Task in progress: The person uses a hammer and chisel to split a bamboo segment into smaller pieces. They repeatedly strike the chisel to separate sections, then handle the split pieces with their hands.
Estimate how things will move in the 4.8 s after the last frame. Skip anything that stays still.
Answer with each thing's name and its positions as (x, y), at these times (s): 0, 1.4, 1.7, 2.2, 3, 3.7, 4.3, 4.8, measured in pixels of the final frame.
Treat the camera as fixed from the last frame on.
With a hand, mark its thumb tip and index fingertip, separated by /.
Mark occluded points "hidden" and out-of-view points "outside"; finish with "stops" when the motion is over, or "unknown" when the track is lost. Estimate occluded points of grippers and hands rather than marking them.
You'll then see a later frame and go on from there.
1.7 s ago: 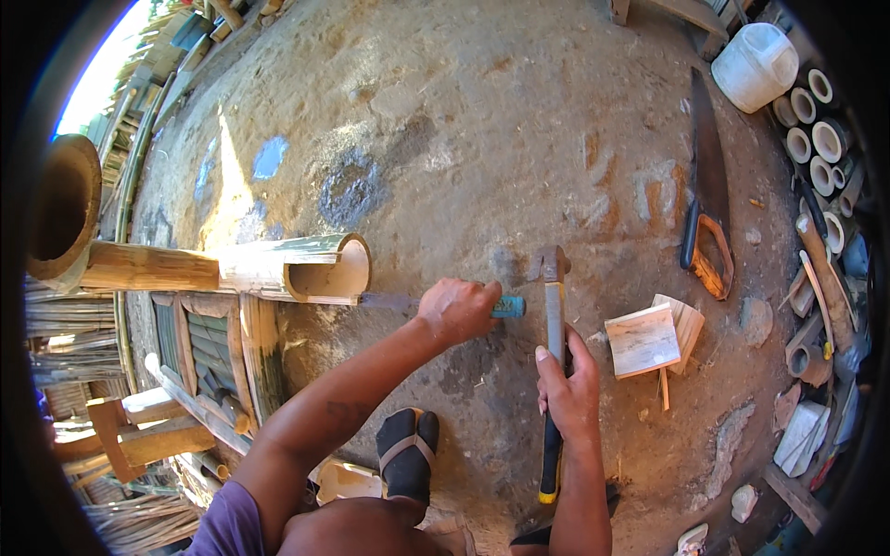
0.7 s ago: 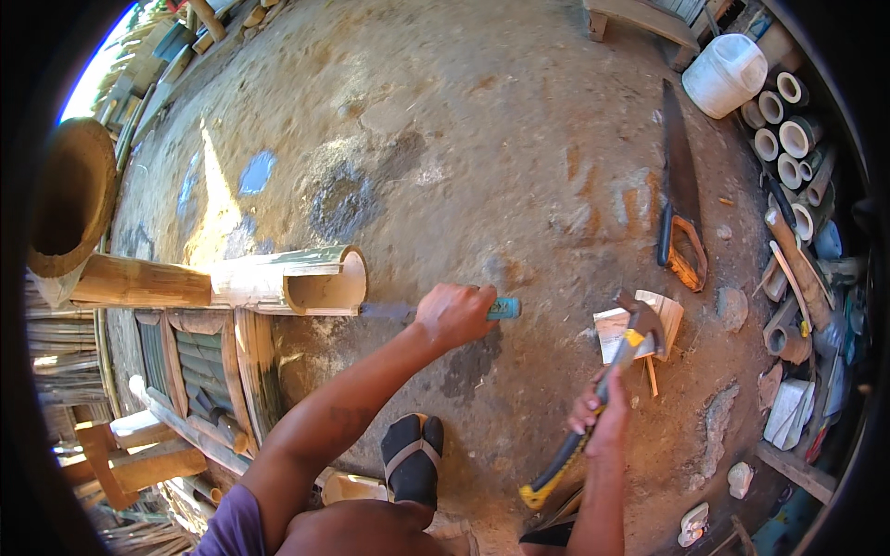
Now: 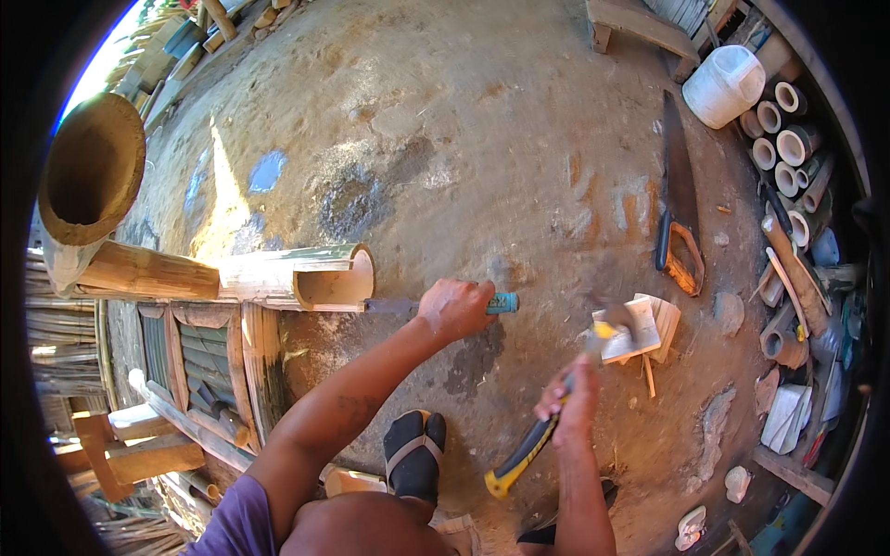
claw hammer with yellow and black handle: (559, 403) (495, 380) stops
chisel with teal handle: (444, 304) (306, 367) (411, 313) (497, 322) (567, 302) stops
short pale bamboo strip: (335, 307) (346, 299) (577, 301) (591, 287) stops
left hand: (486, 312)/(474, 299) (342, 347)/(322, 340) (456, 326)/(444, 302) (486, 334)/(501, 303) (351, 271)/(358, 237) (355, 274)/(353, 244) (300, 250)/(301, 233) (297, 241)/(300, 242)
right hand: (568, 361)/(556, 379) (360, 299)/(370, 291) (568, 307)/(571, 310) (530, 318)/(535, 304) (430, 297)/(437, 291) (366, 264)/(380, 246) (367, 264)/(366, 258) (373, 274)/(370, 270)

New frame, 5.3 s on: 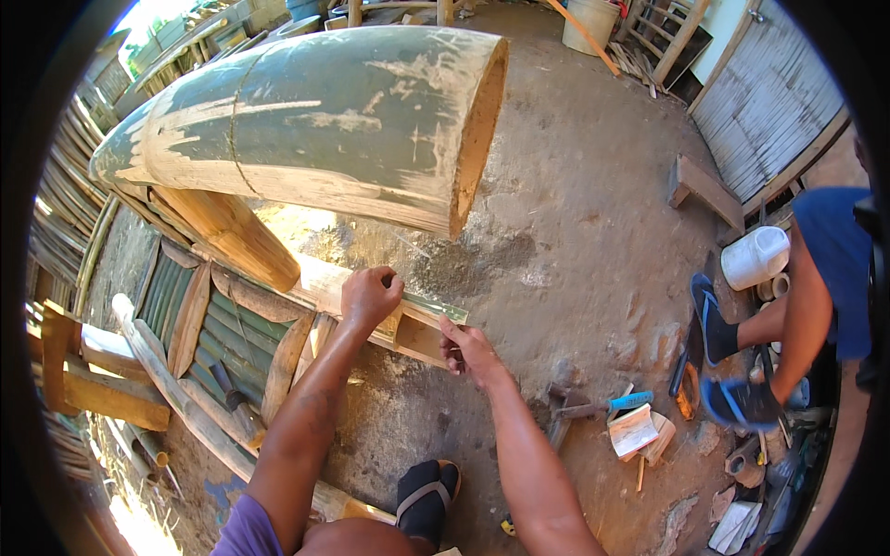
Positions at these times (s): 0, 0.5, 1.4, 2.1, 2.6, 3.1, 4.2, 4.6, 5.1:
left hand: (397, 279)/(393, 280) (395, 277)/(391, 279) (395, 274)/(390, 281) (396, 273)/(392, 283) (397, 275)/(390, 282) (408, 291)/(404, 288) (433, 316)/(433, 308) stops
right hand: (445, 318)/(450, 342) (449, 313)/(449, 339) (447, 319)/(447, 343) (444, 311)/(438, 334) (443, 314)/(439, 335) (441, 312)/(436, 334) (494, 368)/(490, 362) stops

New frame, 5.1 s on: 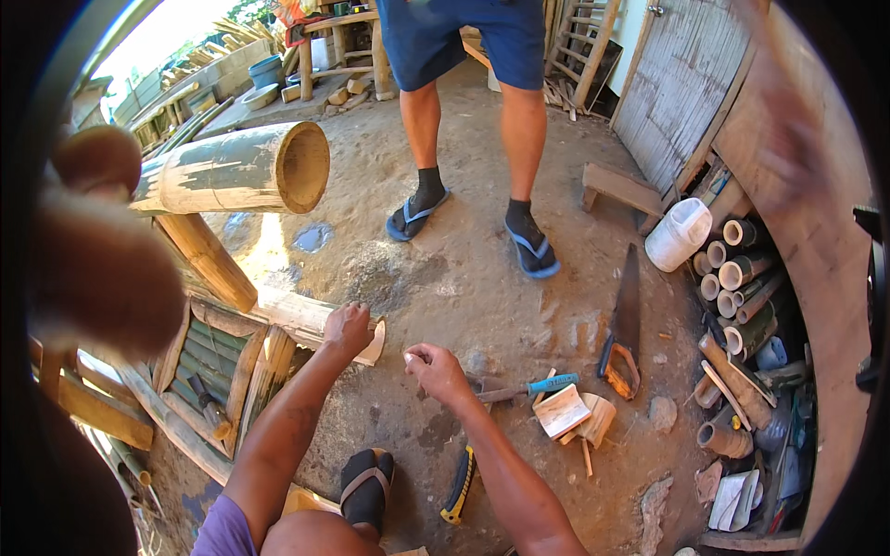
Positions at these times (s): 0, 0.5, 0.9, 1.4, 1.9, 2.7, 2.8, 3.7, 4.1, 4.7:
left hand: (366, 328)/(361, 317) (366, 325)/(363, 315) (371, 326)/(372, 324) (514, 392)/(515, 377) (530, 424)/(534, 409) (528, 434)/(533, 420) (528, 433)/(534, 419) (528, 428)/(537, 413) stops
right hand: (408, 356)/(409, 355) (406, 357)/(408, 355) (454, 373)/(457, 368) (560, 424)/(558, 412) (540, 428)/(542, 413) (539, 435)/(542, 421) (539, 434)/(542, 420) (541, 426)/(543, 414) (540, 424)/(542, 411) (537, 418)/(538, 404)

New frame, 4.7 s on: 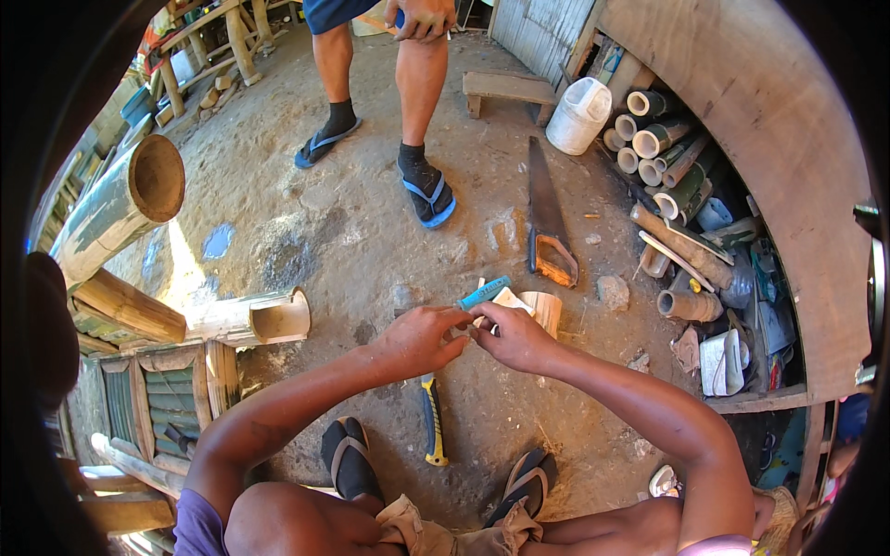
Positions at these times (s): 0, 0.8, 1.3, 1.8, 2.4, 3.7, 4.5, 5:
left hand: (461, 343)/(467, 323) (442, 331)/(450, 310) (326, 295)/(319, 274) (295, 294)/(290, 295) (291, 295)/(290, 296) stops
right hand: (473, 333)/(471, 318) (453, 321)/(451, 309) (397, 291)/(398, 273) (337, 285)/(341, 267) (350, 283)/(353, 267) (364, 289)/(366, 275) stops

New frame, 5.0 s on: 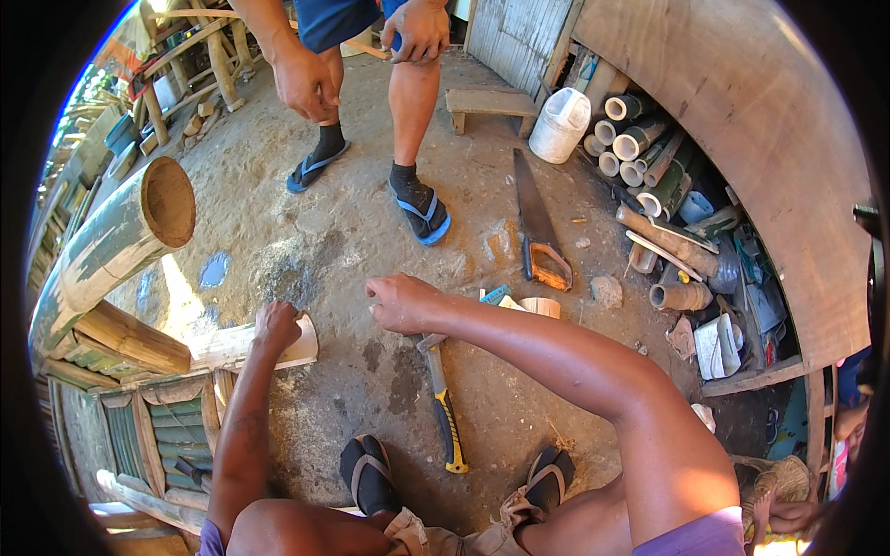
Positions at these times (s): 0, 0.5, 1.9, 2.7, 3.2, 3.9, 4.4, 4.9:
left hand: (290, 322)/(292, 320) (290, 321)/(291, 320) (404, 298)/(408, 280) (265, 333)/(275, 340) (283, 338)/(286, 337) (289, 329)/(277, 342) (290, 326)/(294, 328) (291, 314)/(302, 322)
right hand: (374, 310)/(376, 296) (376, 309)/(377, 298) (570, 220)/(561, 202) (567, 207)/(562, 197) (539, 220)/(535, 210) (493, 233)/(489, 220) (467, 274)/(464, 262) (361, 363)/(360, 356)

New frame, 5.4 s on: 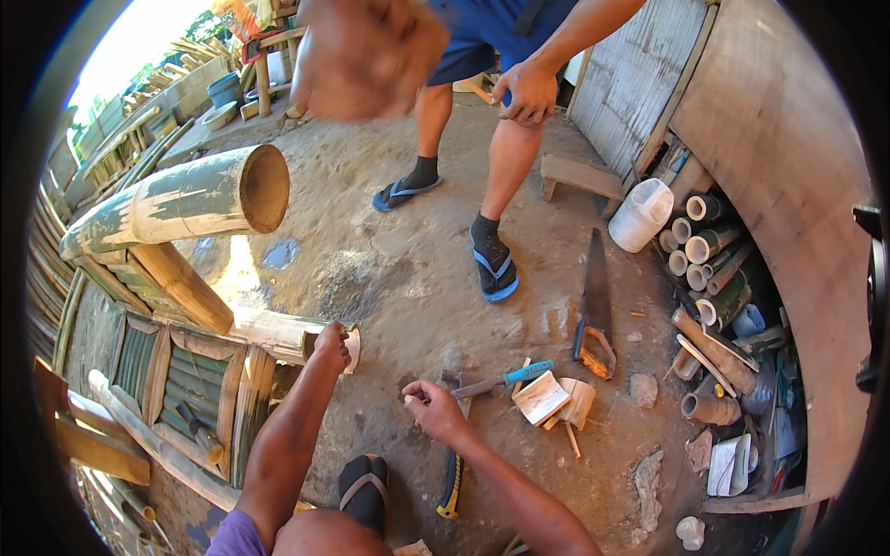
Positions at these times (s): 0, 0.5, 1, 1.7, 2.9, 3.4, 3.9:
left hand: (339, 323)/(342, 333) (336, 325)/(347, 343) (345, 342)/(344, 343) (343, 344)/(334, 344) (350, 344)/(343, 343) (345, 354)/(342, 351) (332, 367)/(331, 366)
right hand: (408, 398)/(407, 391) (402, 395)/(401, 390) (417, 386)/(414, 381) (418, 379)/(415, 375) (404, 375)/(402, 372) (400, 368)/(397, 366) (401, 365)/(399, 362)

